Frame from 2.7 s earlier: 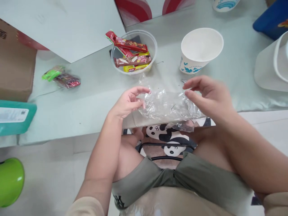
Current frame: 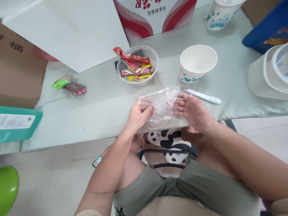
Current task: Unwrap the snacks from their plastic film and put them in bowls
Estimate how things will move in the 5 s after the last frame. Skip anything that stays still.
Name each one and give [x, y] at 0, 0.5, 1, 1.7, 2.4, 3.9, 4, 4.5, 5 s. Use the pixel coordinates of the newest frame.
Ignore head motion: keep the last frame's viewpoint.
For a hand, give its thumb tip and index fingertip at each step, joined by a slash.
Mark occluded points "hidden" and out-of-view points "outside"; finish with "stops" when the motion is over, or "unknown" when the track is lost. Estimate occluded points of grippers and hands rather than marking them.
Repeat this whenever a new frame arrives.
clear plastic film: [161, 107] [164, 110] [164, 111] [167, 109] [193, 51] hidden hidden hidden hidden
clear plastic film: [75, 89] [75, 89] [75, 89] [75, 89] [75, 89] [75, 89] [75, 89] [97, 96] [122, 104]
red and brown snack packets: [76, 89] [76, 89] [76, 89] [76, 89] [76, 89] [76, 89] [76, 89] [72, 92] [122, 106]
green-edged snack packets: [63, 82] [63, 82] [63, 82] [63, 82] [63, 82] [63, 82] [63, 82] [65, 88] [112, 98]
clear plastic film: [63, 81] [63, 81] [63, 81] [63, 81] [63, 81] [63, 81] [63, 81] [66, 88] [112, 96]
left hand: [156, 105]/[151, 104] [156, 109]/[153, 105] [152, 109]/[150, 106] [163, 111]/[165, 108] [153, 106]/[153, 109] [108, 97]/[109, 102] [103, 98]/[102, 103] [97, 102]/[95, 108] [76, 99]/[80, 106]
right hand: [175, 98]/[172, 99] [174, 106]/[173, 100] [170, 110]/[172, 99] [169, 112]/[169, 102] [202, 51]/[196, 44] [105, 69]/[107, 57] [81, 85]/[76, 70] [73, 97]/[56, 88] [119, 111]/[106, 102]

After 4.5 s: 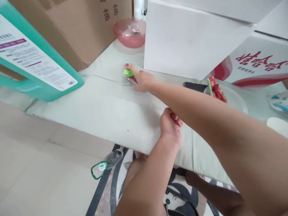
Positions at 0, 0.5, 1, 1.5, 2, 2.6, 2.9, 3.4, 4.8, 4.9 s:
clear plastic film: [159, 100] [184, 123] [214, 151] [216, 146] [235, 143] [229, 140] [229, 141] [225, 138] [243, 143] [250, 144]
red and brown snack packets: [134, 80] [178, 123] [212, 151] [215, 145] [232, 142] [226, 139] [226, 140] [222, 137] [237, 143] [243, 143]
green-edged snack packets: [129, 73] [174, 110] [200, 136] [207, 124] [184, 118] stops
clear plastic film: [129, 73] [174, 109] [198, 135] [202, 125] [170, 113] stops
white utility knife: [263, 160] [263, 160] [263, 160] [263, 160] [263, 160] [270, 161] [256, 149] [256, 165] [275, 166] [276, 166]
left hand: [174, 110]/[170, 115] [171, 100]/[169, 108] [203, 132]/[203, 124] [225, 135]/[209, 117] [240, 139]/[221, 126] [243, 144]/[230, 129] [240, 143]/[230, 130] [238, 140]/[225, 128] [209, 128]/[209, 126] [221, 137]/[225, 128]
right hand: [136, 87]/[127, 69] [181, 129]/[171, 112] [217, 157]/[215, 140] [230, 158]/[227, 141] [264, 156]/[246, 151] [271, 163]/[267, 163] [267, 158]/[253, 158] [262, 171]/[252, 175] outside outside

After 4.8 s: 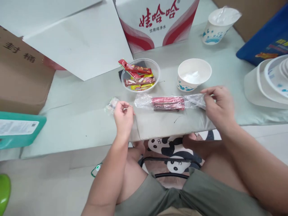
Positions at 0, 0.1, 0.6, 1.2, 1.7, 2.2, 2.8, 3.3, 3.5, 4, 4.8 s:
clear plastic film: [169, 102] [169, 101] [164, 107] [157, 121] [143, 119] [147, 114] [148, 113] [151, 122] [151, 123] [149, 126] [161, 114]
red and brown snack packets: [168, 104] [169, 102] [166, 107] [161, 119] [159, 123] [162, 123] [188, 108] [152, 50] [138, 69] stops
left hand: [132, 107]/[129, 106] [142, 109]/[137, 102] [139, 97]/[142, 99] [129, 92]/[133, 95] [122, 92]/[125, 97] [116, 91]/[120, 97] [109, 91]/[115, 96] [130, 98]/[133, 102] [129, 98]/[132, 102] [129, 97]/[131, 100] [132, 97]/[129, 95]
right hand: [207, 95]/[201, 94] [203, 99]/[197, 95] [182, 94]/[176, 94] [158, 116]/[154, 115] [157, 133]/[153, 116] [160, 130]/[157, 113] [183, 110]/[182, 106] [138, 59]/[141, 50] [138, 76]/[138, 63] [169, 143]/[165, 117] [194, 102]/[196, 105]

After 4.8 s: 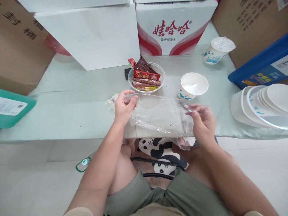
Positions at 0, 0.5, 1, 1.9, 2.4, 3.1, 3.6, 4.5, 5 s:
clear plastic film: [162, 115] [174, 117] [175, 118] [166, 108] [172, 121] [172, 117] [169, 115] [154, 116] [160, 112]
left hand: [139, 95]/[134, 93] [153, 110]/[149, 107] [158, 111]/[154, 110] [140, 100]/[138, 99] [141, 96]/[142, 105] [150, 111]/[142, 89] [148, 111]/[144, 102] [143, 115]/[140, 106] [163, 115]/[162, 112]
right hand: [192, 110]/[193, 112] [208, 100]/[213, 104] [214, 97]/[217, 102] [195, 107]/[192, 107] [216, 115]/[202, 117] [196, 114]/[209, 98] [190, 114]/[198, 116] [159, 121]/[156, 110] [162, 118]/[162, 118]

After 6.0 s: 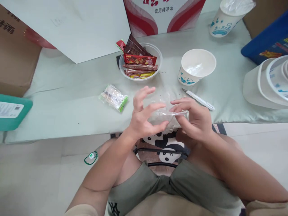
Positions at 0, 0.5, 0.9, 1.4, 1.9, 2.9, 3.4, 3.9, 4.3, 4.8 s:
clear plastic film: [166, 110] [167, 104] [166, 112] [178, 98] [192, 69] [195, 68] stops
green-edged snack packets: [115, 98] [115, 98] [115, 98] [115, 98] [115, 98] [133, 102] [156, 99] [157, 93] [147, 96] [158, 103]
clear plastic film: [114, 98] [114, 98] [114, 98] [114, 98] [114, 98] [134, 101] [157, 99] [158, 93] [148, 96] [159, 102]
white utility knife: [199, 100] [199, 100] [199, 100] [199, 100] [199, 100] [193, 102] [174, 91] [168, 97] [184, 104] [199, 103]
left hand: [166, 117]/[162, 111] [166, 111]/[159, 106] [156, 103]/[156, 107] [160, 108]/[154, 97] [161, 107]/[158, 100] [137, 106]/[135, 94] [156, 98]/[150, 92] [158, 92]/[150, 89] [145, 94]/[140, 93] [153, 107]/[151, 102]
right hand: [175, 113]/[173, 115] [165, 109]/[169, 109] [175, 106]/[169, 109] [181, 101]/[185, 97] [196, 71]/[191, 75] [191, 104]/[192, 102] [169, 97]/[169, 97] [166, 104]/[167, 110] [181, 108]/[180, 111] [169, 106]/[169, 95]

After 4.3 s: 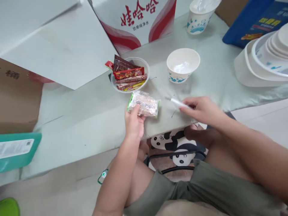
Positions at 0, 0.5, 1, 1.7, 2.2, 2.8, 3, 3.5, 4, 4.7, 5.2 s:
green-edged snack packets: [144, 104] [157, 109] [157, 110] [151, 109] [151, 110] [155, 116] [154, 115] [153, 116] [147, 105] [153, 100] [155, 100]
clear plastic film: [145, 104] [157, 107] [157, 107] [152, 108] [152, 109] [157, 128] [154, 128] [153, 126] [152, 121] [156, 112] [157, 110]
white utility knife: [181, 104] [196, 101] [196, 101] [196, 101] [196, 101] [196, 101] [196, 101] [196, 101] hidden hidden hidden
left hand: [141, 103]/[138, 103] [153, 113]/[150, 109] [149, 111]/[148, 110] [129, 104]/[126, 101] [119, 111]/[118, 113] [141, 126]/[137, 113] [129, 109]/[133, 113] [123, 105]/[128, 107] stops
right hand: [180, 108]/[181, 111] [168, 109]/[165, 99] [167, 107]/[167, 108] [174, 104]/[173, 94] [183, 103]/[181, 106] [177, 113]/[179, 99] [160, 119]/[157, 113] [151, 122]/[149, 112] [149, 109]/[148, 102] [155, 112]/[158, 103] [153, 107]/[155, 100]

